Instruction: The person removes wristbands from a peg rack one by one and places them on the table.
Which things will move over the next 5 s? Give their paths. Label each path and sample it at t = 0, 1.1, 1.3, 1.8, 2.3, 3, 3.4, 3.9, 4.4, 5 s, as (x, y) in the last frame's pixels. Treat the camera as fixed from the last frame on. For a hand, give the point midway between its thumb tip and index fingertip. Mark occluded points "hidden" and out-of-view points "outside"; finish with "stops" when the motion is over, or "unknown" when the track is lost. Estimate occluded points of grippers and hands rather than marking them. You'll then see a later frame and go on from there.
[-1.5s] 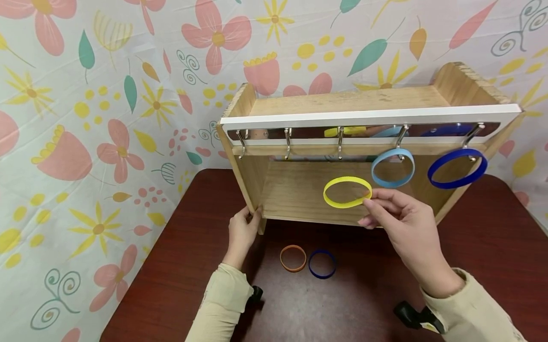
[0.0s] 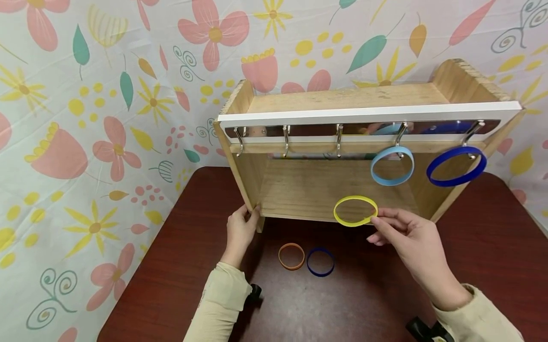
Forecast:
yellow wristband: (355, 211) (359, 235) (358, 240) (356, 247) (354, 254) (348, 262) stops
right hand: (382, 217) (384, 240) (384, 243) (381, 250) (378, 256) (371, 264) (370, 266) (374, 267) (375, 262) (385, 242)

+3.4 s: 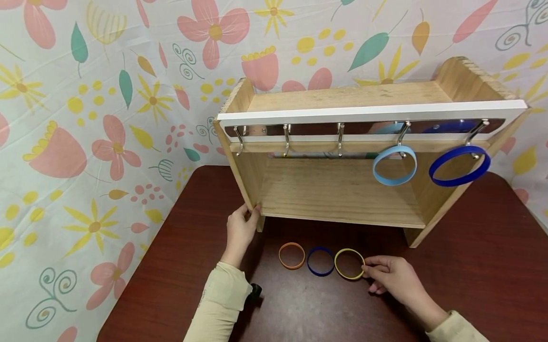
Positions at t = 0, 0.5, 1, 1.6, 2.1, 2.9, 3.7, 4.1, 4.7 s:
right hand: (371, 266) (375, 267) (376, 262) (386, 242) (396, 227) (410, 199) (410, 188) (411, 188) (418, 185)

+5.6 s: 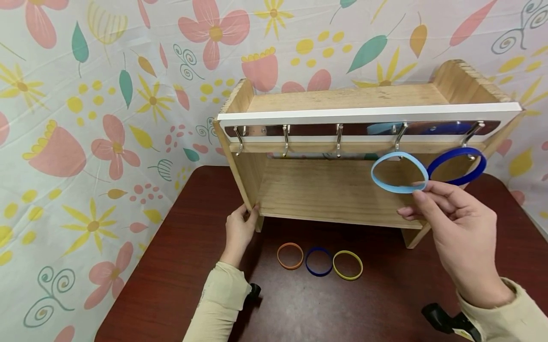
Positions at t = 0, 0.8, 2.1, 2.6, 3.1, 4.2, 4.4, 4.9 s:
light blue wristband: (400, 172) (403, 174) (401, 188) (405, 194) (405, 202) (405, 222) (403, 227) (397, 237)
right hand: (426, 191) (431, 193) (432, 196) (434, 206) (435, 214) (433, 233) (431, 237) (423, 245)

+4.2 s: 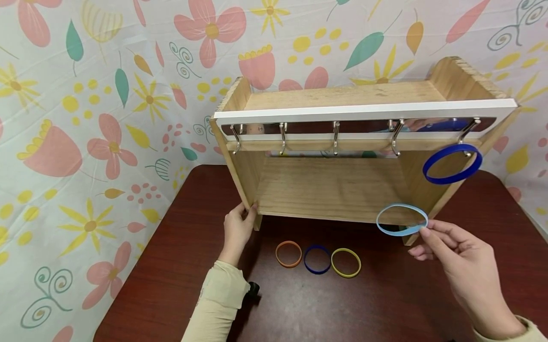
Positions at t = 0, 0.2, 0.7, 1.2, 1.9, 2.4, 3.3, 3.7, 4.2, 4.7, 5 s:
light blue wristband: (402, 219) (401, 224) (395, 235) (388, 244) (382, 254) (378, 262) (376, 267) stops
right hand: (430, 230) (428, 234) (420, 242) (412, 250) (406, 257) (403, 263) (406, 265) (411, 251) (426, 230) (450, 202) (456, 193)

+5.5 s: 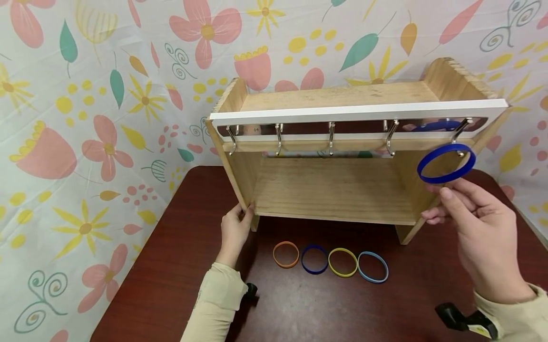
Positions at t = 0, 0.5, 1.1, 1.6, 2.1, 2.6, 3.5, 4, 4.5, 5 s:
dark blue wristband: (446, 163) (446, 165) (448, 169) (445, 177) (433, 189) (433, 198) (426, 212) (420, 222) (418, 234) (415, 243)
right hand: (451, 187) (457, 185) (463, 189) (462, 196) (455, 204) (456, 212) (452, 227) (446, 234) (445, 245) (443, 254)

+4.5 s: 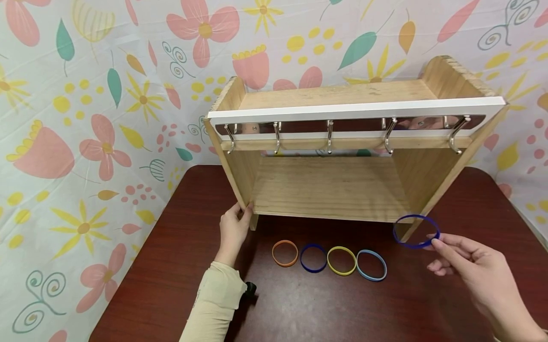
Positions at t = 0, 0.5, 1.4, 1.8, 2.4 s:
dark blue wristband: (416, 232) (413, 241) (407, 261) (404, 268) (405, 272)
right hand: (443, 243) (441, 252) (430, 270) (428, 277) (432, 282)

